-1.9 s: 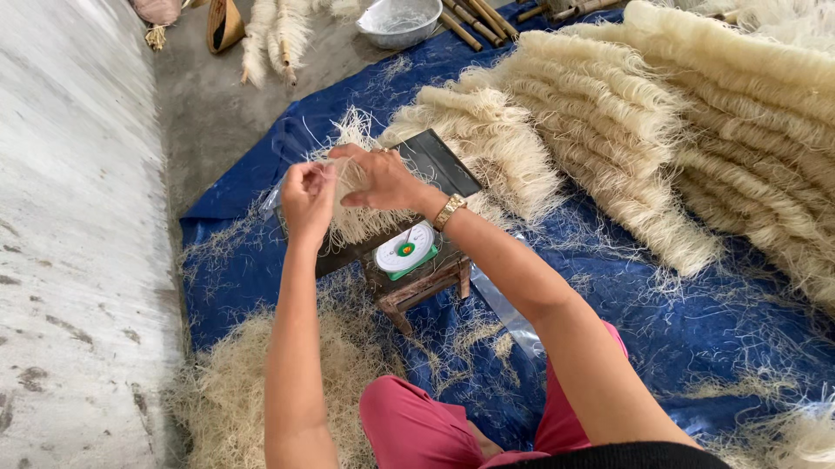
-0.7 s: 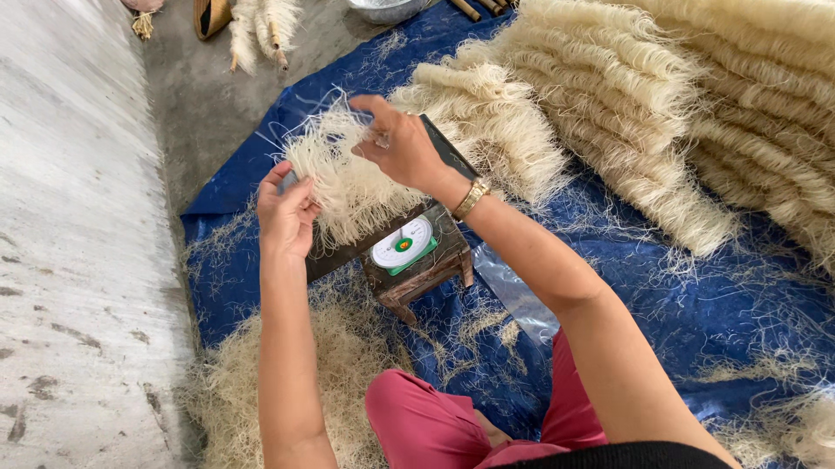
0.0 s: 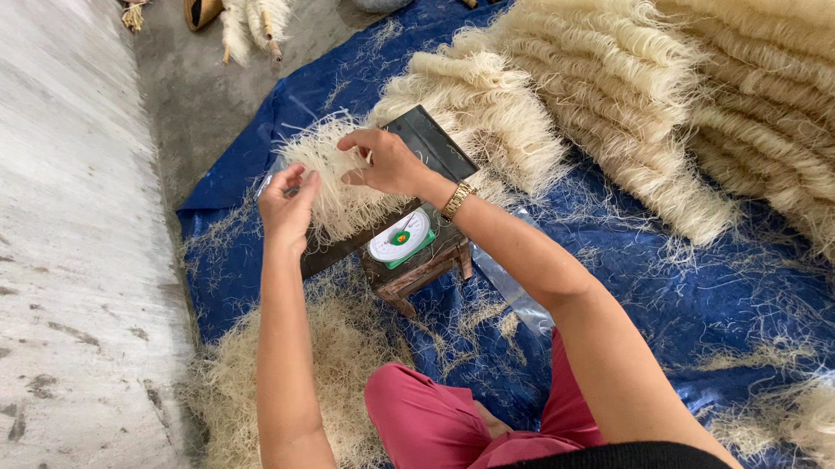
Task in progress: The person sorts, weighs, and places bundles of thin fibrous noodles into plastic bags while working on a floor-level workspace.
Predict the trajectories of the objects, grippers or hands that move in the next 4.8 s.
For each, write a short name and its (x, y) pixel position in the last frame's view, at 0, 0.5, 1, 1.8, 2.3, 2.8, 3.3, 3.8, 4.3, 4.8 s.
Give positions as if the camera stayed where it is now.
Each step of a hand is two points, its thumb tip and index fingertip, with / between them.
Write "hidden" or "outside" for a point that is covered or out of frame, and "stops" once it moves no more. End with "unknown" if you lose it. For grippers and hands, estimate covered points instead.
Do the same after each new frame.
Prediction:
small bunch of dried noodles: hidden hidden hidden hidden (629, 209) (664, 214) (677, 206) (690, 201) outside (735, 217)
left hand: (319, 180)/(302, 171) (291, 190)/(283, 170) (364, 297)/(357, 286) (423, 357)/(420, 349) (576, 251)/(592, 241) (610, 244)/(624, 236) (627, 229)/(641, 225) (634, 237)/(639, 218) (680, 258)/(704, 239) (651, 267)/(678, 262)
right hand: (336, 176)/(330, 145) (390, 154)/(380, 118) (594, 243)/(591, 232) (594, 275)/(597, 272) (607, 231)/(643, 208) (655, 234)/(679, 218) (670, 227)/(704, 203) (699, 219)/(703, 203) outside (771, 257)/(784, 241)

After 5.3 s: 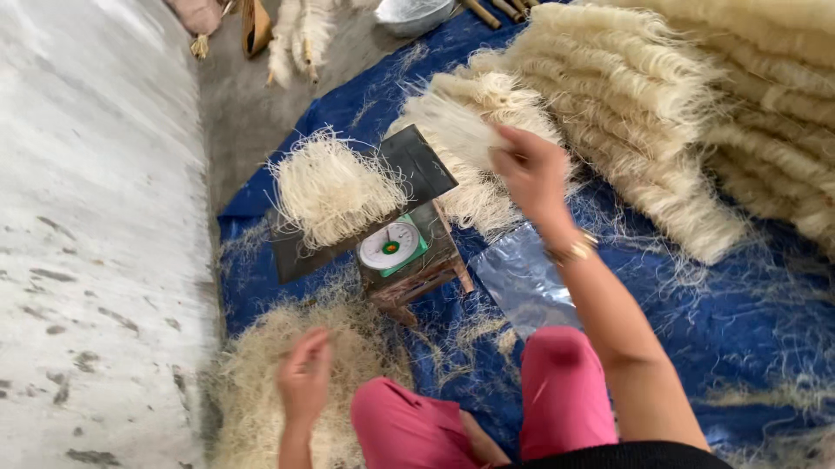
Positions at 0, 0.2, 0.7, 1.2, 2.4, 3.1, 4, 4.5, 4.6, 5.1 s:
small bunch of dried noodles: (457, 128) (381, 111) (351, 150) (359, 160) (356, 158) hidden hidden hidden hidden hidden
left hand: (328, 354)/(329, 341) (255, 311)/(241, 294) (281, 199)/(270, 188) (275, 204)/(262, 188) (248, 231)/(234, 215) (302, 309)/(300, 299) (590, 205)/(596, 201) (581, 128)/(587, 124) (597, 109)/(617, 84) (616, 124)/(652, 87)
right hand: (496, 157)/(496, 132) (406, 145)/(407, 121) (357, 178)/(357, 155) (365, 167)/(362, 156) (369, 160)/(371, 150) (527, 219)/(528, 214) (692, 104)/(701, 95) (643, 73)/(687, 40) (651, 70)/(684, 42) (688, 77)/(708, 56)

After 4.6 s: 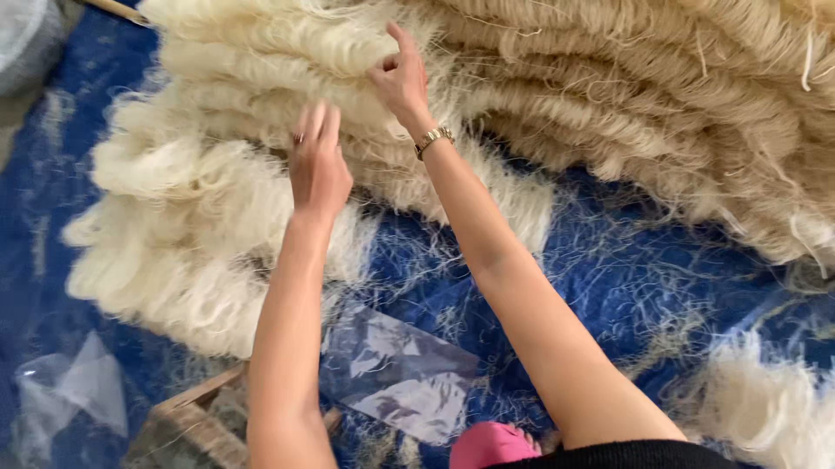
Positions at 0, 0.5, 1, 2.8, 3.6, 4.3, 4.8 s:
thin tuft of dried noodles: hidden hidden (411, 68) (704, 62) outside hidden hidden
left hand: (338, 153)/(340, 112) (375, 139)/(387, 75) (422, 93)/(390, 68) (450, 100)/(432, 69) outside outside outside
right hand: (370, 70)/(385, 10) (419, 60)/(426, 24) (406, 78)/(414, 29) (762, 12)/(736, 32) outside unknown

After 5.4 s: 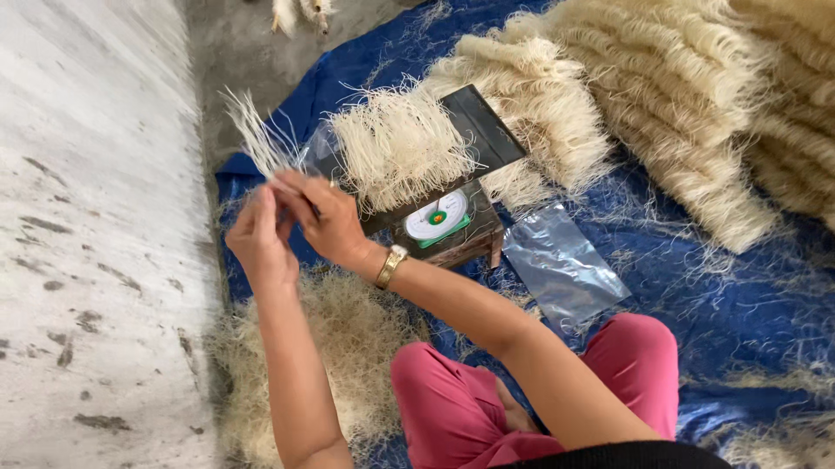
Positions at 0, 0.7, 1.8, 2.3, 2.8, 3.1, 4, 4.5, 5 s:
thin tuft of dried noodles: (265, 141) (341, 153) hidden hidden hidden hidden hidden hidden hidden
left hand: (265, 198)/(271, 188) (340, 194)/(341, 199) (324, 207)/(307, 197) (336, 217)/(329, 203) (289, 214)/(277, 205) (274, 227)/(260, 223) (550, 213)/(554, 206) (560, 188)/(569, 171) (559, 193)/(574, 176)
right hand: (283, 198)/(275, 180) (380, 298)/(358, 278) (535, 298)/(526, 287) (539, 299)/(530, 287) (542, 298)/(534, 284) (542, 298)/(535, 284) (574, 199)/(601, 180) (564, 171)/(596, 150) (598, 179)/(617, 166)

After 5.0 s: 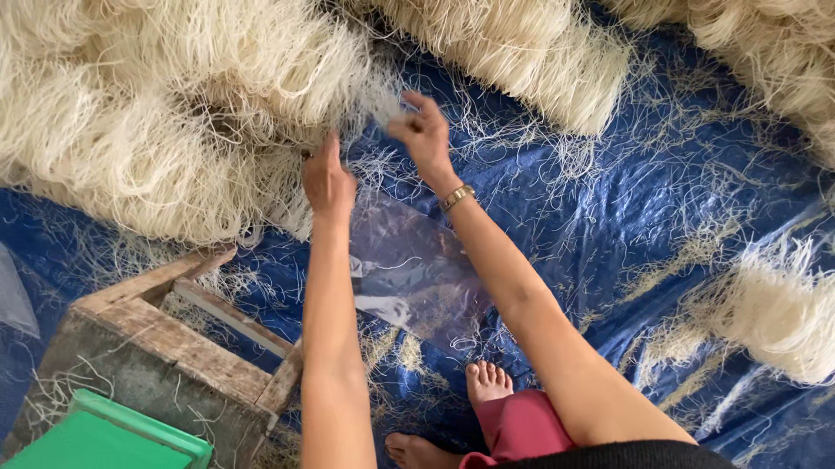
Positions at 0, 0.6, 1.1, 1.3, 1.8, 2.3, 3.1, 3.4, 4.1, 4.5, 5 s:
long tuft of dried noodles: (378, 99) (400, 102) (508, 142) (476, 370) hidden hidden outside outside hidden hidden hidden
left hand: (337, 165)/(338, 125) (343, 130)/(360, 75) (399, 180)/(407, 147) (459, 354)/(464, 332) outside outside outside outside outside outside outside
right hand: (375, 124)/(391, 83) (432, 112)/(427, 97) (578, 222)/(609, 218) (604, 461)/outside unknown

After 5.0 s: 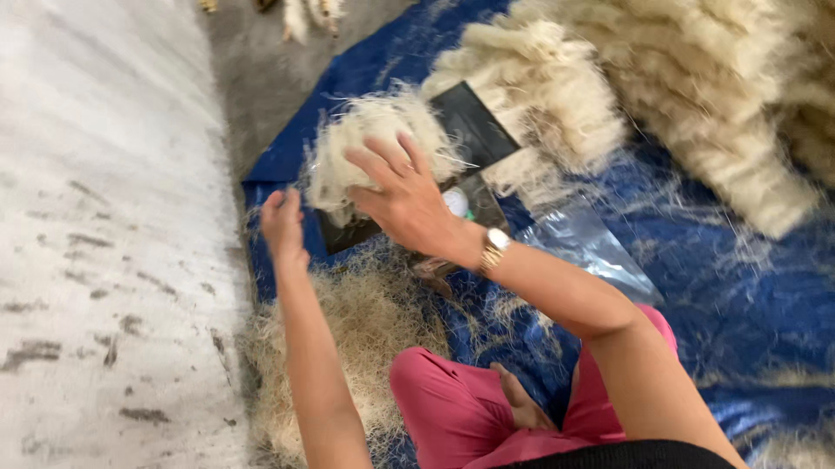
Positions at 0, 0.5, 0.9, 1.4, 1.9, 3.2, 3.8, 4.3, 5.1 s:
wisp of dried noodle strands: hidden (310, 166) (302, 172) (311, 147) (225, 132) (609, 244) (696, 235) (683, 194) hidden
left hand: (294, 195)/(283, 196) (325, 192)/(311, 183) (277, 193)/(268, 187) (284, 168)/(288, 158) (177, 158)/(186, 138) (590, 312)/(593, 296) (643, 287)/(670, 264) (635, 255)/(667, 217) (274, 172)/(298, 200)
right hand: (360, 208)/(360, 205) (332, 202)/(328, 187) (346, 186)/(338, 179) (321, 228)/(323, 220) (353, 214)/(360, 214) (595, 304)/(575, 298) (669, 274)/(662, 272) (656, 232)/(652, 234) (496, 63)/(494, 98)

